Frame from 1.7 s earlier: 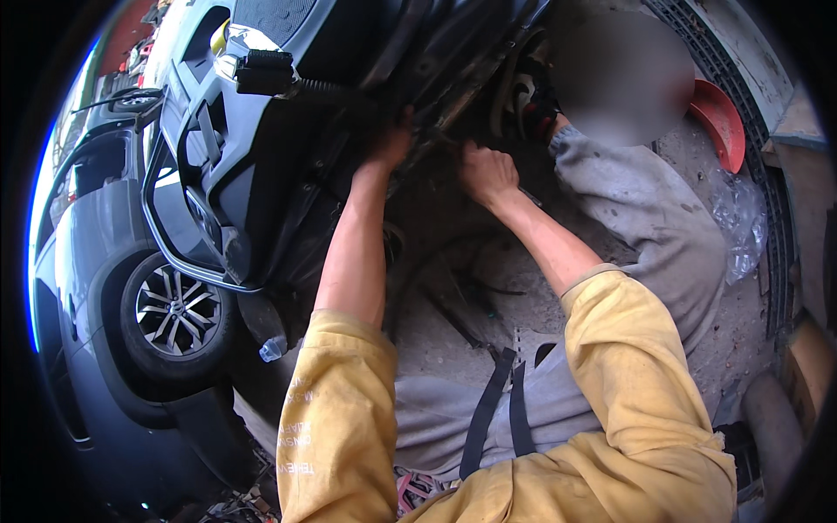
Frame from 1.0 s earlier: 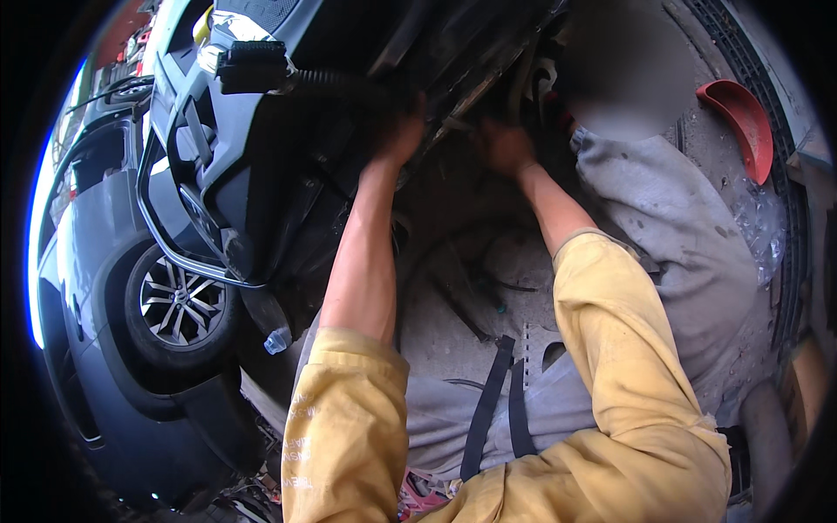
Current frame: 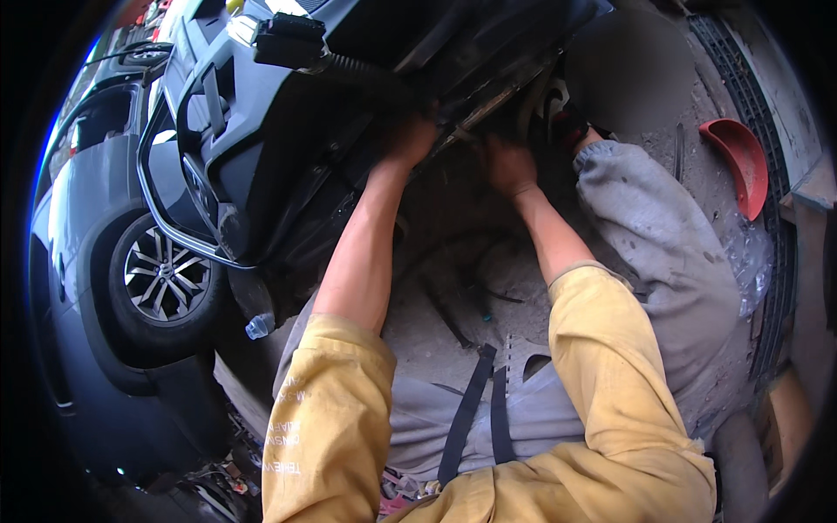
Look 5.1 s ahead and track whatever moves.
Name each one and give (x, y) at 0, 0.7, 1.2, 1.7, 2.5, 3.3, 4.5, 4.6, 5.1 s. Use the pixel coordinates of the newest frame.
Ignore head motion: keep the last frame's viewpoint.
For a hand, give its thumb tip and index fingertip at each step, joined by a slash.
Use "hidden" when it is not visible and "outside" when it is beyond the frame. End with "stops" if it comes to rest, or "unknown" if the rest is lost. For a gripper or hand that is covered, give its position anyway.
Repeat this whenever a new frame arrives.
flat metal pry bar: (472, 143) (464, 171) (491, 183) (500, 181) (495, 193) (481, 191) (485, 195) (483, 204) (491, 213)
steel pick hammer with dark grip: hidden hidden hidden hidden (518, 349) (447, 222) (436, 251) (439, 241) (455, 256)
left hand: (436, 104)/(418, 106) (518, 217)/(512, 203) (523, 213)/(515, 207) (525, 215)/(520, 205) (524, 231)/(524, 228) (490, 212)/(490, 211) (498, 225)/(494, 217) (498, 227)/(496, 218) (498, 230)/(498, 226)
right hand: (475, 146)/(488, 144) (476, 155)/(480, 154) (507, 275)/(517, 272) (514, 278)/(529, 265) (501, 397)/(519, 385) (448, 238)/(459, 235) (422, 255)/(440, 256) (434, 252)/(450, 255) (448, 269)/(463, 270)

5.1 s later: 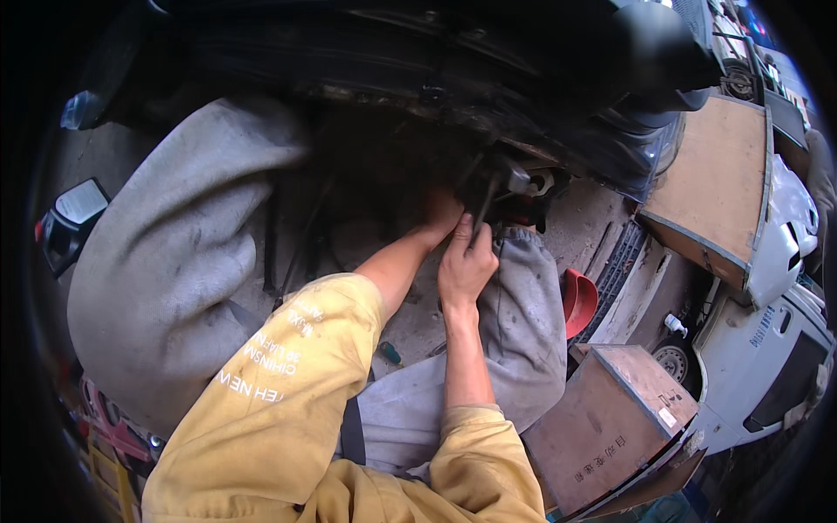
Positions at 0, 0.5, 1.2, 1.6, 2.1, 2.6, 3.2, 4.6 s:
flat metal pry bar: (467, 174) (478, 153) (483, 170) (487, 156) (498, 150) (535, 164) (537, 148) (551, 151)
steel pick hammer with dark grip: (484, 207) (529, 207) (503, 192) (516, 229) (494, 212) hidden hidden hidden
left hand: (459, 193)/(456, 187) (459, 197)/(457, 189) (475, 200)/(469, 193) (473, 190)/(463, 190) (492, 183)/(475, 192) (520, 193)/(496, 180) (640, 61)/(663, 47) (593, 101)/(580, 104)
right hand: (468, 213)/(467, 224) (513, 200)/(502, 212) (496, 199)/(500, 207) (509, 243)/(498, 254) (498, 215)/(504, 217) (526, 194)/(508, 196) (541, 181)/(522, 195) (552, 179)/(528, 185)

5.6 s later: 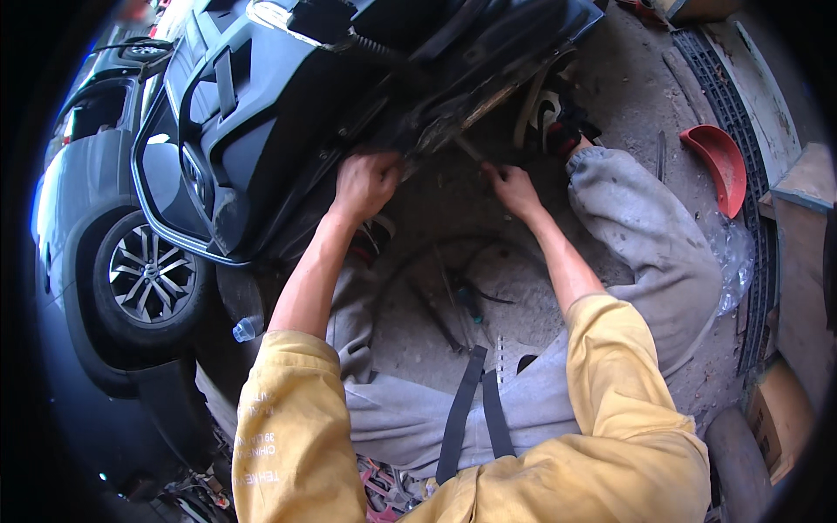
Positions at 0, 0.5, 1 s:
flat metal pry bar: (472, 152) (467, 152) (492, 140)
right hand: (483, 165)/(489, 176) (471, 163)/(476, 191) (506, 160)/(511, 182)

